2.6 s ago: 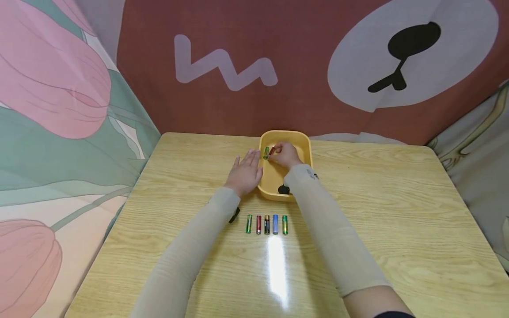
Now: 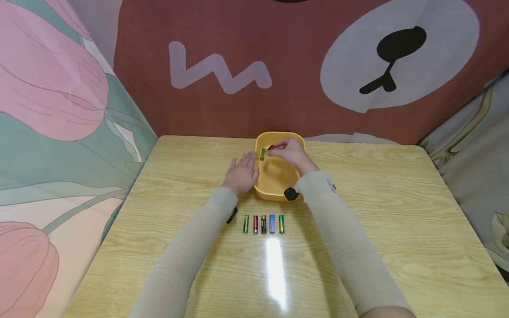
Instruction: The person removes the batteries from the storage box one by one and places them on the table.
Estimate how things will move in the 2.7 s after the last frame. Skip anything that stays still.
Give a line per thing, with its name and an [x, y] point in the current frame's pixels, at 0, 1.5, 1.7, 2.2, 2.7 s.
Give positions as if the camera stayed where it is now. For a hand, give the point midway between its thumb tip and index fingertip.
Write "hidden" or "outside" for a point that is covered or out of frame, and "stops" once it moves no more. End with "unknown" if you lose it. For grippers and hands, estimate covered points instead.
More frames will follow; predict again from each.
red battery: hidden [270, 160] [272, 161] [277, 168] [280, 175]

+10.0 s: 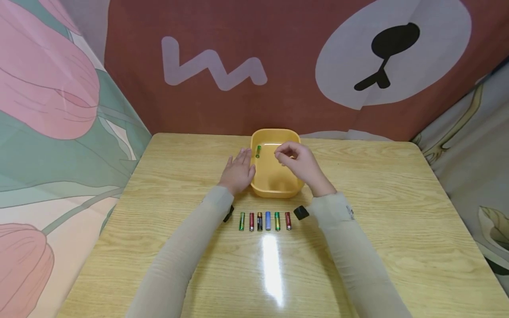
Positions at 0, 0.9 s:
right hand: [277, 154] [270, 136]

